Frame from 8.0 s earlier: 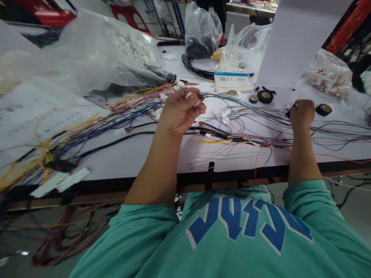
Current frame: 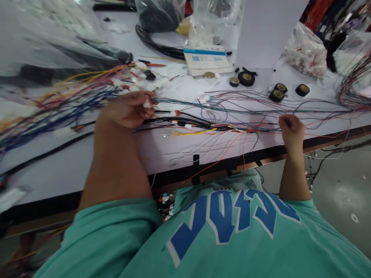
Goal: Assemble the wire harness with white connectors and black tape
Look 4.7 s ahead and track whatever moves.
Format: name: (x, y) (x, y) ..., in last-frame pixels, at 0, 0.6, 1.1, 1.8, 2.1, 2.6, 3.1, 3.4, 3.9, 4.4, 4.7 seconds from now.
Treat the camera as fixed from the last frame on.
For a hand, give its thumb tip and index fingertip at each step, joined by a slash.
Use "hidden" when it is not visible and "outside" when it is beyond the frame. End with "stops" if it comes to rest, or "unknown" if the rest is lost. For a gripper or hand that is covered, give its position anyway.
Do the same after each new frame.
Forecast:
thin orange wire: (243, 144) (243, 144) (243, 144) (243, 144) (265, 111) (270, 112) (255, 127) (251, 127) (259, 122) (256, 115) (280, 114)
left hand: (146, 100)/(153, 95) (150, 101)/(152, 96) (152, 100)/(154, 96) (149, 99)/(153, 94) (152, 101)/(152, 94) (148, 101)/(152, 93) (150, 100)/(153, 95) (150, 99)/(153, 94) (150, 98)/(151, 93) stops
right hand: (281, 120)/(277, 120) (261, 133)/(258, 134) (255, 130)/(252, 131) (246, 130)/(245, 133) (265, 104)/(267, 109) (268, 113)/(271, 117) (252, 127)/(252, 128) (254, 128)/(251, 130) (261, 124)/(262, 124) (256, 112)/(254, 118) (300, 96)/(284, 98)

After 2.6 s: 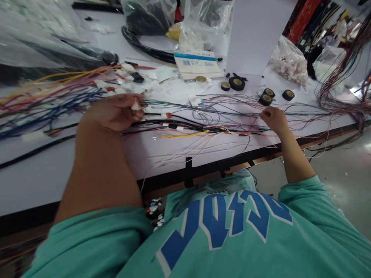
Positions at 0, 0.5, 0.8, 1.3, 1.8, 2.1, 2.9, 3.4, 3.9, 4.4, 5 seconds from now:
teal and grey wire bundle with white connector: (182, 106) (183, 107) (182, 106) (182, 105) (181, 104) (181, 103) (182, 105) (183, 106) (183, 105) (190, 108) (197, 111)
thin orange wire: (260, 114) (246, 129) (242, 129) (249, 123) (246, 117) (268, 116) (265, 134) (283, 132) (237, 100) (237, 112) (237, 107)
left hand: (136, 104)/(141, 96) (138, 103)/(142, 98) (137, 102)/(141, 97) (138, 101)/(140, 96) (138, 100)/(139, 96) (140, 100)/(141, 96) (139, 101)/(140, 96) (140, 102)/(140, 97) (143, 100)/(141, 96) unknown
right hand: (258, 116)/(261, 119) (244, 129)/(243, 130) (245, 130)/(242, 132) (252, 126)/(253, 125) (247, 114)/(245, 120) (286, 100)/(271, 101) (270, 133)/(267, 133) (291, 116)/(291, 122) (239, 76)/(238, 75) (116, 102)/(104, 108) (157, 108)/(155, 111)

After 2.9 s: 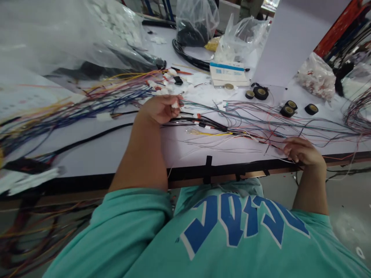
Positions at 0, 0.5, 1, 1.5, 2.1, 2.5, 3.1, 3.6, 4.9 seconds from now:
teal and grey wire bundle with white connector: (210, 108) (211, 110) (211, 109) (216, 111) (221, 115) stops
thin orange wire: (285, 147) (303, 147) (270, 112) (265, 123) (266, 119) stops
right hand: (289, 146)/(285, 145) (313, 133)/(312, 139) (269, 90)/(268, 89) (163, 101)/(154, 105) (191, 109)/(189, 112) (191, 111)/(188, 114) (186, 110)/(185, 114) stops

